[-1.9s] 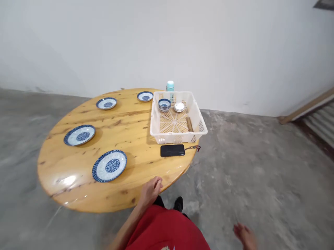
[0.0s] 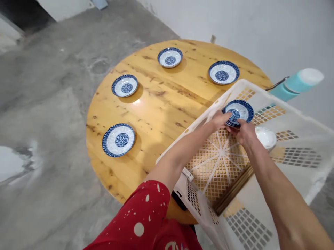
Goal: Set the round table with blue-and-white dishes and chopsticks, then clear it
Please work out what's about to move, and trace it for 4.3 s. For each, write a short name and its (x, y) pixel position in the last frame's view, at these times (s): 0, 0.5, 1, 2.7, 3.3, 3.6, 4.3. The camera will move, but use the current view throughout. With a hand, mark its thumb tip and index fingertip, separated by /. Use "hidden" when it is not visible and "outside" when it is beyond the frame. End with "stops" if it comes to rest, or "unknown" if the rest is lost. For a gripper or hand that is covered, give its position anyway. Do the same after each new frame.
blue-and-white bowl: (238, 113) (246, 121) (211, 88) (157, 88) stops
blue-and-white bowl: (237, 115) (245, 123) (212, 91) (158, 91) stops
blue-and-white bowl: (236, 117) (244, 125) (211, 95) (158, 93) stops
blue-and-white bowl: (235, 119) (243, 127) (209, 99) (159, 95) stops
left hand: (232, 113)/(229, 113) (242, 124)/(237, 118) (204, 96)/(206, 93) (150, 87)/(155, 94) (111, 100)/(115, 102) (74, 137)/(83, 137) (50, 226)/(71, 210)
right hand: (236, 120)/(237, 119) (242, 132)/(245, 128) (209, 105)/(211, 100) (160, 92)/(162, 96) (135, 142)/(135, 135) (137, 243)/(141, 223) outside/(147, 247)

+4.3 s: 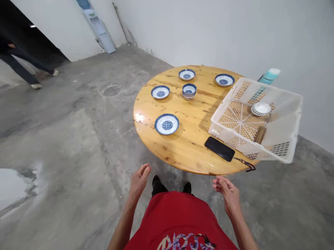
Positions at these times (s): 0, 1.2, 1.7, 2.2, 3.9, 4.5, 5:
blue-and-white bowl: (189, 90) (189, 90) (189, 90) (189, 90) (189, 87) (166, 120) (166, 123)
left hand: (149, 166)/(150, 166) (112, 135)/(116, 135) (121, 120)/(124, 122) (135, 108)/(137, 111) unknown

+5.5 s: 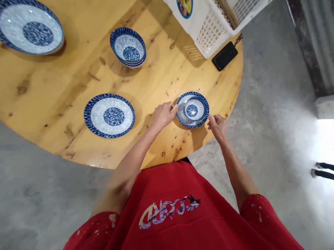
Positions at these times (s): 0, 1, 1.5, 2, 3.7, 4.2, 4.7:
blue-and-white bowl: (128, 47) (128, 47) (127, 48) (133, 49) (108, 119) stops
left hand: (177, 107)/(175, 114) (129, 83)/(131, 91) (108, 43)/(110, 52) (106, 40)/(110, 46) (73, 118)/(76, 124) (8, 114)/(22, 119) outside
right hand: (209, 114)/(209, 122) (178, 93)/(178, 98) unknown

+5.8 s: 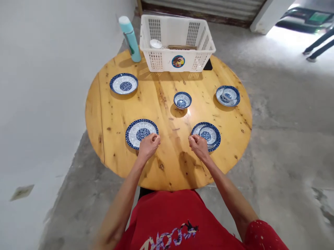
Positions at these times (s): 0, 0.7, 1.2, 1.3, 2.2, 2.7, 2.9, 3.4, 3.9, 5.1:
blue-and-white bowl: (183, 100) (183, 100) (183, 100) (183, 101) (148, 129) (144, 134) (144, 134) (141, 134) stops
left hand: (159, 138)/(159, 142) (153, 110)/(152, 116) (174, 97)/(171, 102) (176, 97)/(173, 100) (134, 126)/(132, 130) (132, 131)/(129, 134) (131, 131)/(129, 134) (129, 127)/(125, 132) (128, 126)/(123, 131) (114, 134)/(114, 141)
right hand: (190, 137)/(190, 144) (183, 123)/(182, 128) (189, 102)/(189, 108) (190, 103)/(190, 108) (154, 131)/(156, 137) (149, 138)/(150, 145) (148, 138)/(149, 145) (148, 138)/(150, 147) (150, 145)/(150, 151) (154, 153)/(152, 159)

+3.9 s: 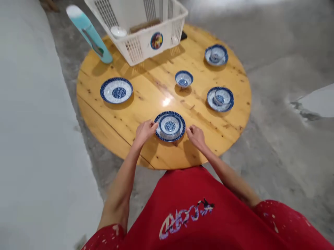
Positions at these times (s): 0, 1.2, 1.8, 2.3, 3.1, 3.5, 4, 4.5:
blue-and-white bowl: (184, 79) (184, 79) (184, 79) (184, 79) (184, 79) (184, 79) (177, 82) (170, 85)
left hand: (157, 126)/(154, 132) (152, 138)/(153, 145) (126, 162)/(130, 166) (73, 176)/(80, 178) (106, 112)/(108, 117) (139, 95)/(140, 99) (165, 82)/(165, 85) (162, 82)/(164, 85)
right hand: (186, 130)/(188, 136) (193, 134)/(193, 140) (189, 149)/(189, 154) (132, 169)/(137, 170) (145, 113)/(145, 117) unknown

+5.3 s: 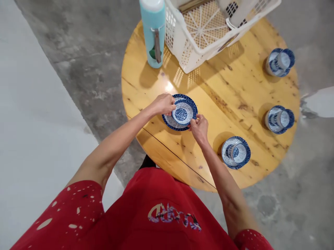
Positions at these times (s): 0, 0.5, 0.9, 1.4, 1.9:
left hand: (173, 108)/(172, 112) (172, 107)/(171, 107) (171, 105)/(170, 106) (157, 100)/(155, 106) (157, 138)/(159, 137)
right hand: (192, 121)/(192, 116) (189, 119)/(191, 115) (189, 119)/(191, 116) (196, 125)/(196, 124) (188, 164)/(186, 162)

